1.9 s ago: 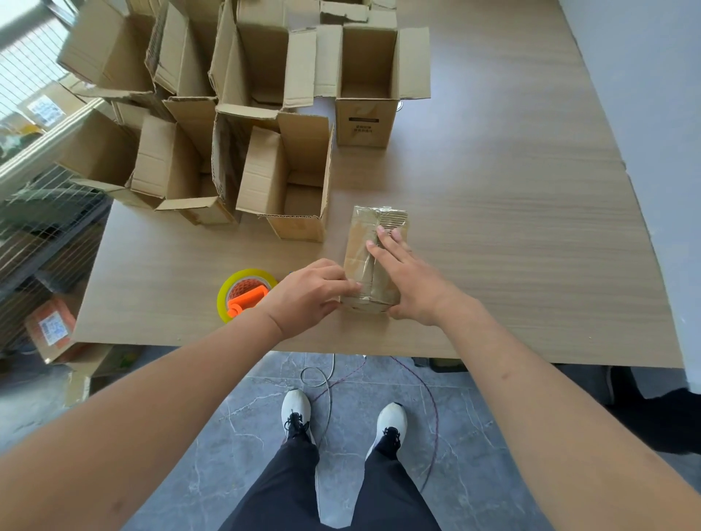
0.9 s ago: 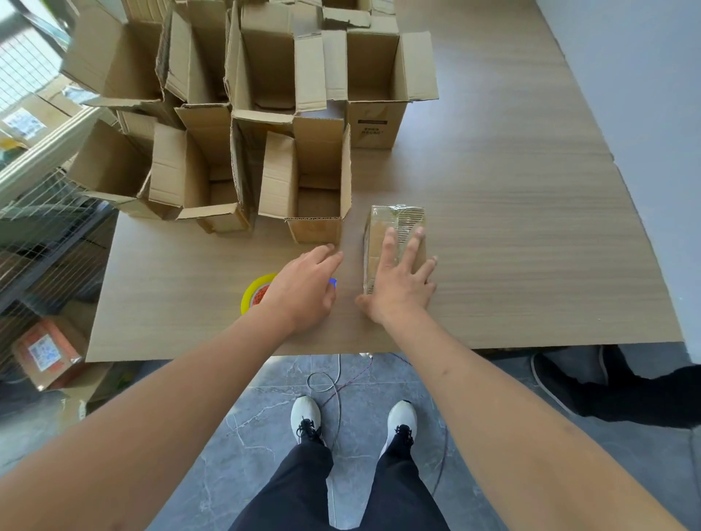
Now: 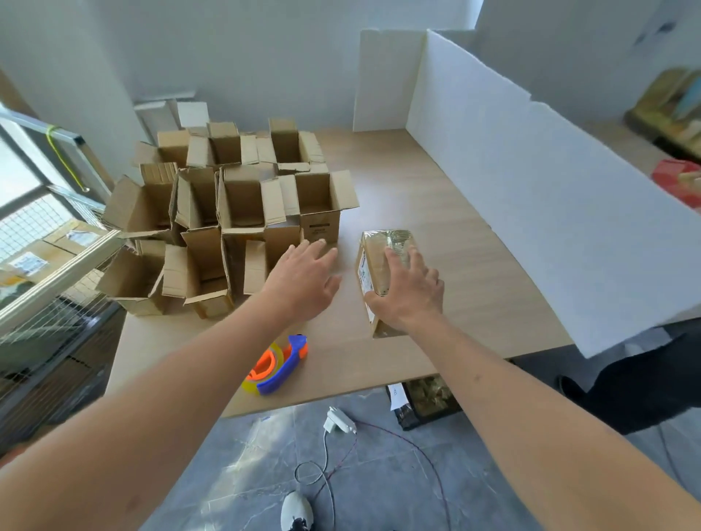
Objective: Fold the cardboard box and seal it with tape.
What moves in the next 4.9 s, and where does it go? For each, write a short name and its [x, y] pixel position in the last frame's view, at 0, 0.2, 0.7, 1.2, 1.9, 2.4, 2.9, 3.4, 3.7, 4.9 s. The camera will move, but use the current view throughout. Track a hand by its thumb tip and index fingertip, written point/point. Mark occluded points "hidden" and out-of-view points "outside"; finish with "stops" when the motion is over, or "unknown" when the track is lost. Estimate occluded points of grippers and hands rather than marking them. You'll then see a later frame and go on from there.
small taped cardboard box: [386, 278] [410, 262] [469, 245] [478, 224] [463, 210] [447, 209] [441, 200] [451, 186] stops
left hand: [338, 274]/[334, 246] [369, 258]/[362, 230] [461, 231]/[447, 204] [459, 191]/[450, 174] [457, 173]/[445, 164] [442, 173]/[433, 170] [431, 181]/[422, 179] [434, 166]/[427, 162] [437, 158]/[428, 154] [332, 287]/[315, 282]
right hand: [367, 292]/[390, 248] [404, 281]/[425, 233] [498, 255]/[515, 209] [496, 211]/[510, 179] [487, 186]/[491, 166] [459, 187]/[465, 171] [448, 190]/[454, 170] [448, 170]/[449, 160] [454, 158]/[454, 150] [355, 272]/[348, 263]

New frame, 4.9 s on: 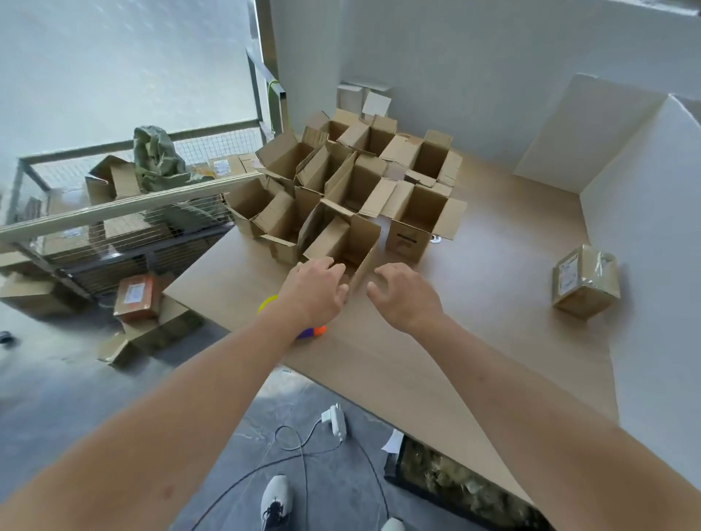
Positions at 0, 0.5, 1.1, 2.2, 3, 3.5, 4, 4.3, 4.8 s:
small cardboard box with striped flaps: [344, 243] [344, 243] [348, 253] [384, 318] [383, 308] [380, 308] [369, 305] [368, 304] [348, 309]
blue and orange tape dispenser with yellow roll: [303, 328] [303, 328] [303, 328] [303, 328] [303, 328] [303, 328] [294, 311] [293, 313] [323, 269]
left hand: [344, 282]/[338, 271] [308, 275]/[307, 267] [328, 263]/[329, 253] [357, 300]/[366, 291] [371, 309]/[359, 305] [366, 300]/[362, 278] [299, 338]/[299, 302] [288, 334]/[310, 299] [312, 295]/[336, 252]
right hand: [371, 282]/[377, 273] [339, 275]/[346, 273] [355, 266]/[362, 258] [421, 324]/[420, 285] [395, 302]/[408, 301] [390, 314]/[400, 300] [384, 313]/[393, 299] [382, 314]/[390, 299] [357, 318]/[369, 300]

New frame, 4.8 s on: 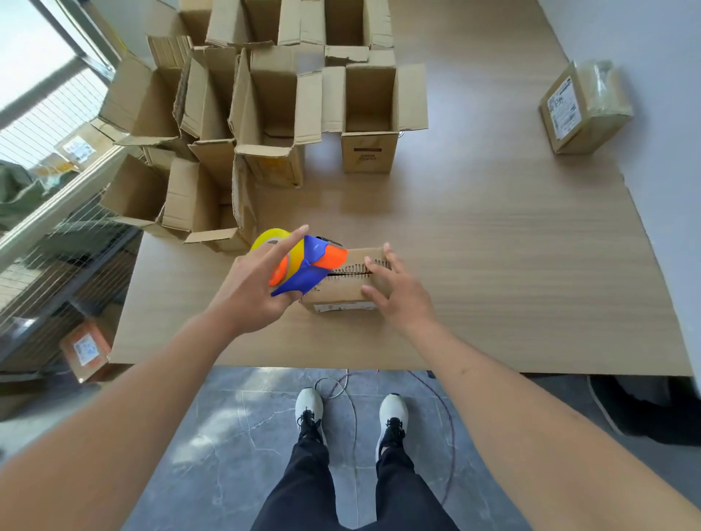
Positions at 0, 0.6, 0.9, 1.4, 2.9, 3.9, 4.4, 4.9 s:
small cardboard box with striped flaps: [348, 282] [363, 287] [364, 289] [364, 289] [363, 287] [350, 292] [345, 292] [338, 283]
blue and orange tape dispenser with yellow roll: [297, 262] [343, 265] [342, 264] [343, 267] [341, 268] [328, 279] [312, 274] [246, 277]
left hand: [299, 294]/[301, 227] [317, 295]/[358, 250] [322, 298]/[358, 254] [343, 292]/[358, 255] [341, 294]/[359, 256] [354, 268]/[384, 257] [337, 267]/[362, 265] [277, 271]/[300, 264]
right hand: [364, 288]/[366, 259] [393, 273]/[381, 250] [374, 269]/[367, 264] [385, 271]/[378, 270] [391, 275]/[395, 270] [386, 267]/[382, 247] [379, 265]/[375, 245] [377, 262]/[373, 241]

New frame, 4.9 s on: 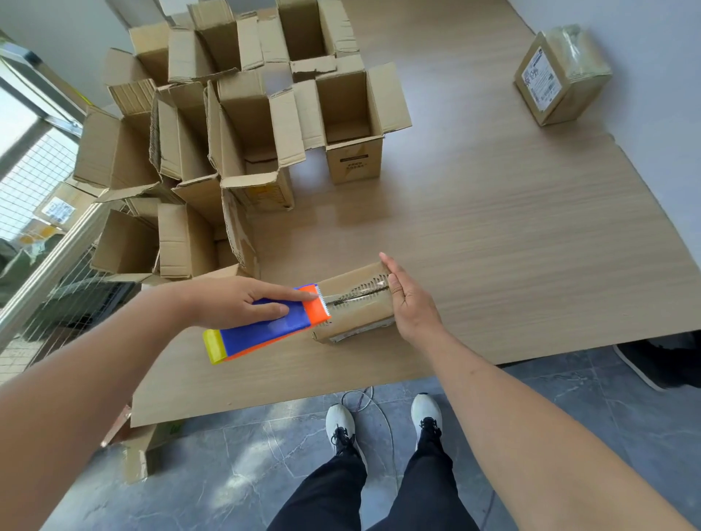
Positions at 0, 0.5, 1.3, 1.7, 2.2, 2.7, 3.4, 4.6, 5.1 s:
small cardboard box with striped flaps: [355, 302] [349, 302] [347, 301] [346, 300] [347, 299] [348, 298] [330, 296] [322, 307] [322, 307]
blue and orange tape dispenser with yellow roll: [267, 326] [240, 343] [246, 356] [234, 352] [256, 344] [246, 349] [246, 334] [287, 358] [249, 388]
left hand: [291, 304]/[313, 292] [258, 322]/[279, 308] [261, 338]/[274, 312] [250, 350]/[264, 312] [278, 324]/[292, 302] [271, 327]/[281, 311] [250, 340]/[260, 291] [281, 374]/[294, 318] [250, 384]/[273, 340]
right hand: [390, 273]/[381, 252] [385, 275]/[378, 254] [306, 313]/[364, 268] [306, 314]/[363, 268] [304, 314]/[361, 268] [306, 318]/[360, 266] [336, 347]/[307, 277] [325, 332]/[328, 330] [390, 319]/[388, 322]

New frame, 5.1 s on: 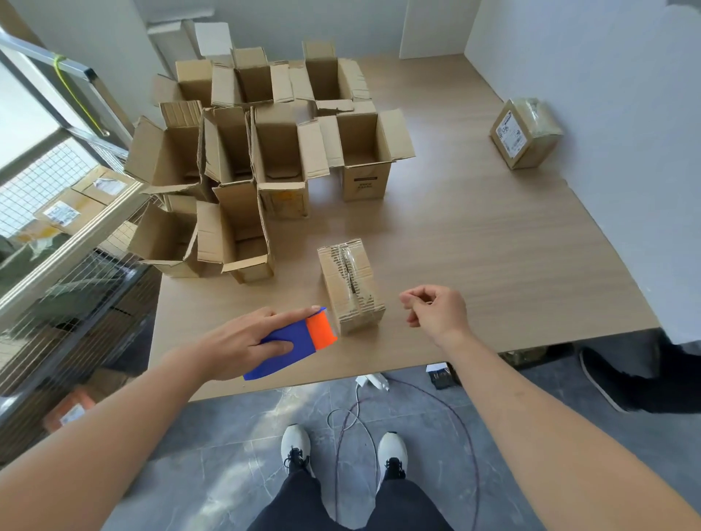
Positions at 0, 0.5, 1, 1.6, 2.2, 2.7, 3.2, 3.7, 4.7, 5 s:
small cardboard box with striped flaps: [350, 286] [350, 286] [350, 286] [348, 280] [346, 280] [345, 278] [359, 290] [351, 283] [339, 277] [339, 277]
blue and orange tape dispenser with yellow roll: [290, 344] [294, 346] [303, 340] [296, 347] [296, 347] [285, 332] [279, 316] [270, 317] [284, 325] [286, 331]
left hand: [290, 341]/[312, 304] [298, 338]/[314, 307] [309, 327]/[325, 297] [295, 343]/[312, 310] [303, 333]/[317, 307] [292, 320]/[305, 290] [274, 323]/[288, 276] [260, 338]/[283, 296] [266, 345]/[300, 305] [270, 346]/[304, 306]
right hand: [403, 299]/[403, 300] [393, 305]/[394, 306] [384, 299]/[391, 286] [357, 323]/[345, 287] [346, 322]/[341, 289] [334, 322]/[338, 288] [398, 317]/[366, 304] [329, 319]/[334, 288] [321, 308]/[313, 309] [320, 311]/[320, 313]

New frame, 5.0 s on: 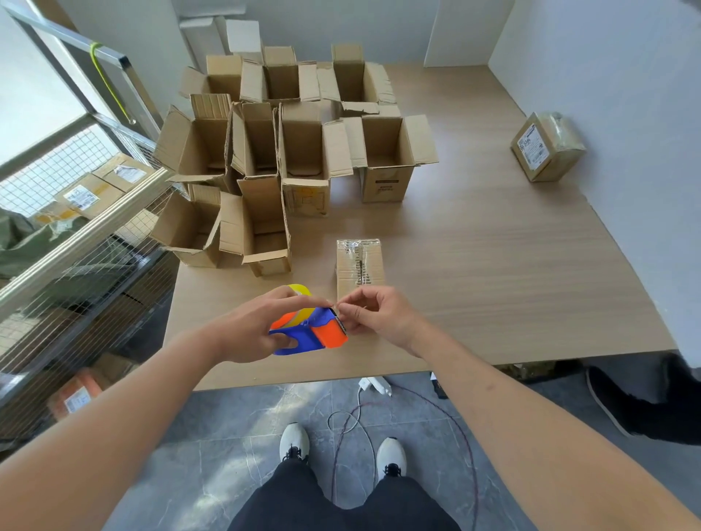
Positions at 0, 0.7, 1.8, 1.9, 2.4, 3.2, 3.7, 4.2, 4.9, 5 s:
blue and orange tape dispenser with yellow roll: [307, 324] [315, 332] [284, 331] [275, 332] [280, 330] [292, 328] [300, 327] [299, 326] [286, 332] [292, 331]
left hand: [290, 338]/[327, 300] [303, 343]/[340, 303] [287, 322]/[315, 295] [275, 325]/[304, 299] [291, 317]/[310, 294] unknown
right hand: [341, 307]/[340, 309] [353, 313]/[353, 313] [401, 306]/[400, 310] [407, 309]/[406, 314] [399, 306]/[398, 310] [388, 306]/[387, 296] [387, 298]/[391, 301] [377, 286]/[379, 267] [358, 310]/[346, 279] [349, 315]/[345, 279]

